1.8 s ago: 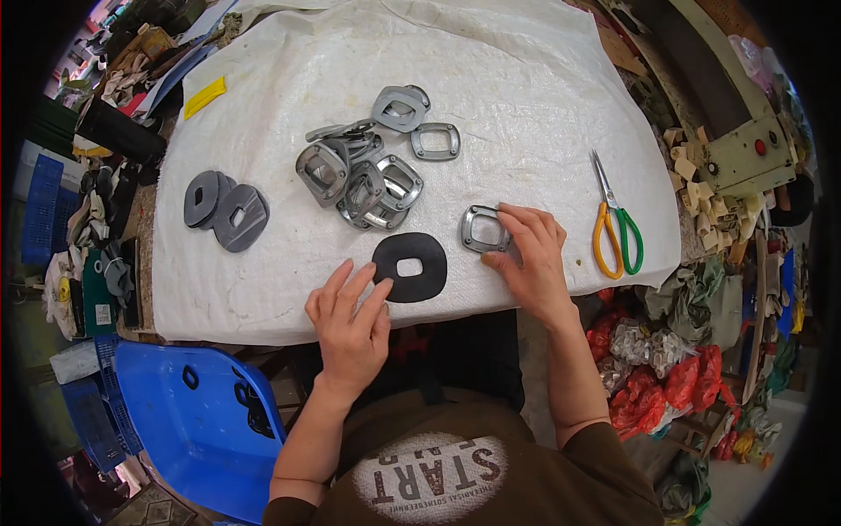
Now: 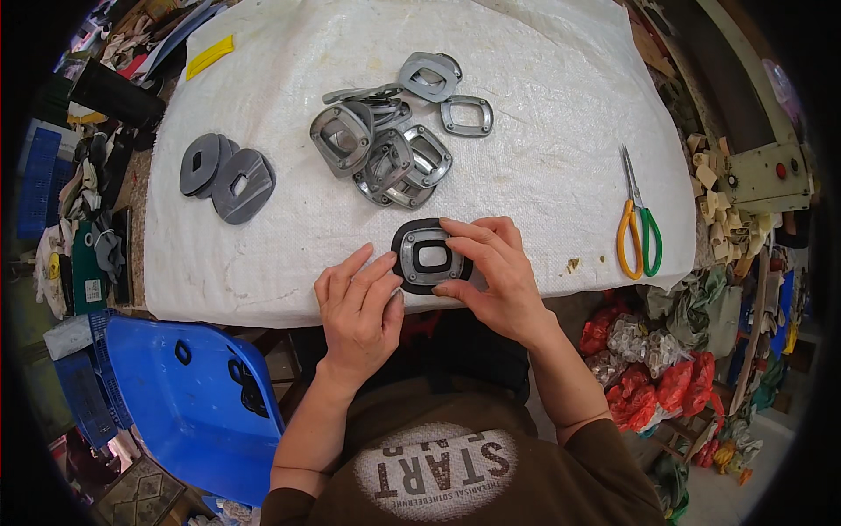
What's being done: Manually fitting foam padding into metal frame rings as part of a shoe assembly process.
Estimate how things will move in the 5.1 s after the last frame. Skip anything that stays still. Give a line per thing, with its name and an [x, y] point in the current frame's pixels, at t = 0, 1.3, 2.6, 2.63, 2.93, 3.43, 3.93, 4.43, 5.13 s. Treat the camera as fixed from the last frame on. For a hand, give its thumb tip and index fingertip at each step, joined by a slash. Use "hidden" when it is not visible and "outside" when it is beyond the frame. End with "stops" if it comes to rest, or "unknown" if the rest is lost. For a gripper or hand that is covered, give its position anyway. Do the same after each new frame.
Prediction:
silver metal frame ring: hidden [431, 256] [431, 256] [431, 257] [431, 256] [433, 290] [426, 323] [439, 344] [439, 346]
black foam pad with center hole: [431, 255] [431, 255] [431, 255] [431, 255] [431, 255] [431, 287] [426, 321] [438, 340] [441, 342]
left hand: [392, 294]/[394, 280] [392, 294]/[396, 281] [384, 295]/[406, 269] [383, 295]/[406, 270] [387, 291]/[406, 270] [383, 301]/[396, 272] [400, 317]/[412, 320] [418, 338]/[429, 335] [418, 337]/[428, 334]

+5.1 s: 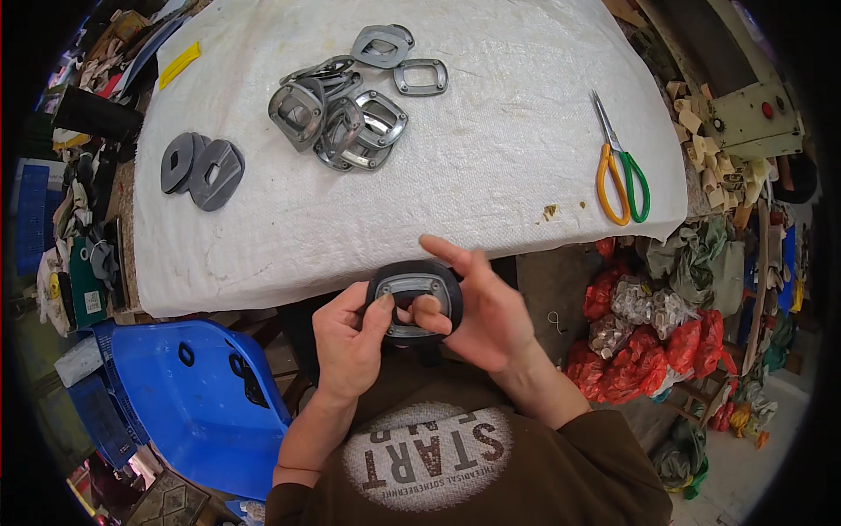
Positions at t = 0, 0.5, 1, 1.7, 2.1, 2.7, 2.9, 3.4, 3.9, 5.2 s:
left hand: [389, 298]/[401, 295] [392, 301]/[401, 295] [394, 306]/[401, 300] [393, 312]/[400, 308] [383, 301]/[391, 295] [390, 300]/[397, 296] [378, 287]/[386, 286] [385, 292]/[393, 292] [387, 290]/[397, 290] [397, 297]/[404, 291]
right hand: [478, 245]/[420, 244] [490, 245]/[421, 250] [430, 312]/[445, 235] [439, 304]/[441, 269] [454, 292]/[443, 252] [468, 283]/[426, 254] [502, 274]/[470, 228] [452, 331]/[435, 318] [457, 340]/[447, 329] [431, 309]/[428, 252]

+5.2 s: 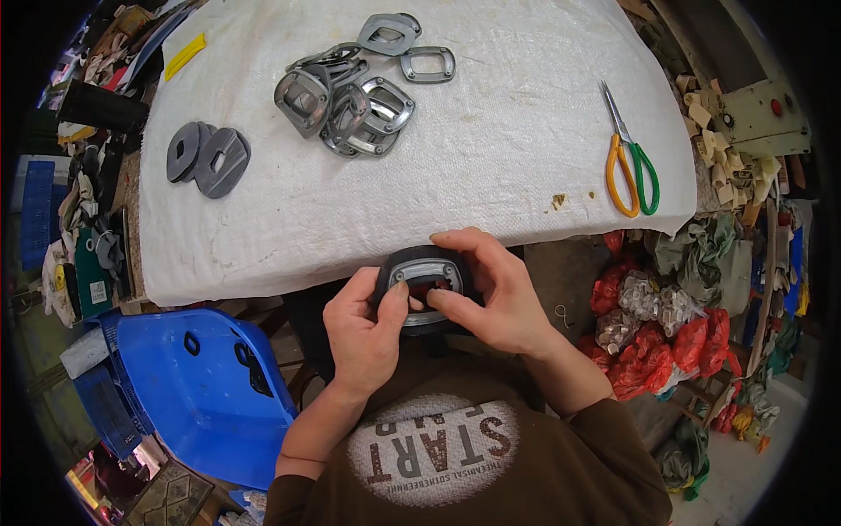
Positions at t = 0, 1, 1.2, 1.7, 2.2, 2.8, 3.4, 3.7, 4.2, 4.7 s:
silver metal frame ring: [426, 291] [436, 292] [437, 291] [439, 290] [441, 292] [444, 299] [431, 280] [423, 277] stops
black foam pad with center hole: [424, 287] [435, 288] [436, 287] [439, 286] [442, 288] [443, 295] [431, 278] [423, 274] [413, 269] [417, 269]
scissors with yellow and green handles: [627, 150] [627, 150] [627, 150] [627, 150] [627, 150] [627, 150] [627, 150] [626, 148] [550, 301] [481, 323]
left hand: [402, 285]/[409, 279] [415, 289]/[428, 287] [414, 290]/[424, 287] [416, 289]/[420, 288] [418, 290]/[427, 285] [420, 300]/[436, 291] [410, 290]/[419, 285] [399, 289]/[406, 289] [388, 287]/[399, 276] [389, 288]/[404, 284]
right hand: [436, 297]/[434, 239] [444, 287]/[454, 252] [446, 282]/[455, 251] [450, 281]/[453, 231] [438, 291]/[444, 244] [440, 291]/[447, 249] [540, 223]/[552, 184] [631, 175]/[647, 156] [517, 338]/[545, 244] [485, 371]/[487, 296]

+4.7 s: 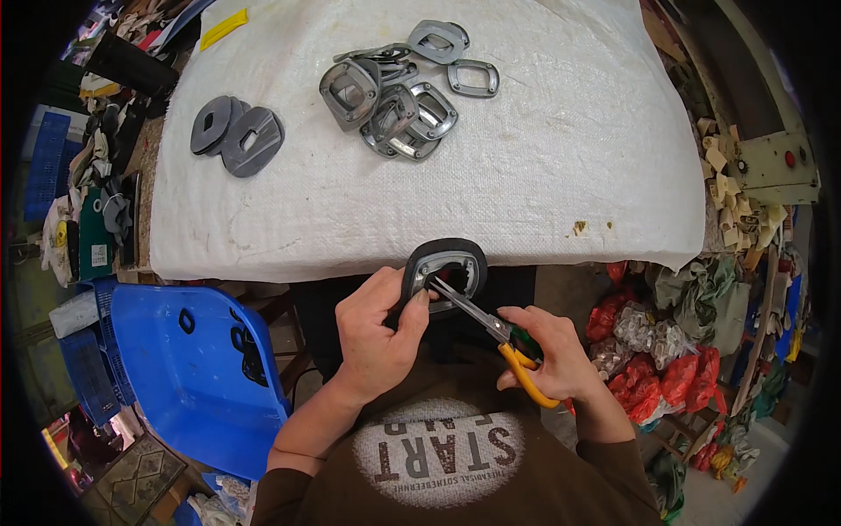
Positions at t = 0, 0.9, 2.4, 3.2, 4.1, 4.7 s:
silver metal frame ring: [445, 280] [440, 281] [478, 307] [482, 306] [485, 309] [481, 294]
black foam pad with center hole: [444, 276] [440, 277] [478, 303] [483, 302] [485, 307] [482, 291]
scissors with yellow and green handles: [499, 335] [566, 336] [651, 187] stops
left hand: [415, 291]/[429, 289] [410, 290]/[426, 281] [450, 312]/[460, 307] [464, 297]/[477, 299] [442, 293]/[473, 288] [451, 287]/[453, 292]
right hand: [493, 383]/[504, 310] [531, 346]/[555, 286] [476, 290]/[482, 273] [488, 292]/[488, 256] [490, 293]/[500, 226] [515, 301]/[511, 249]

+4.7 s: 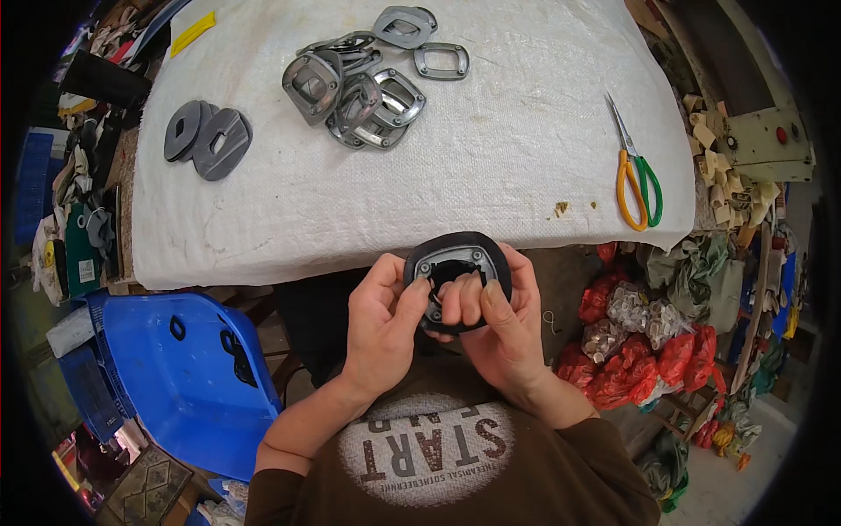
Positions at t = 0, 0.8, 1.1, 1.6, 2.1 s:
silver metal frame ring: [456, 284] [449, 275] [439, 272] [433, 268] [428, 264]
black foam pad with center hole: [457, 280] [449, 271] [439, 268] [433, 264] [428, 261]
left hand: [424, 278]/[427, 283] [416, 267]/[418, 270] [404, 262]/[410, 266] [400, 261]/[403, 265] [392, 256]/[401, 263]
right hand: [492, 289]/[486, 235] [458, 322]/[449, 301] [456, 332]/[450, 326] [474, 323]/[467, 301] [483, 310]/[473, 301]

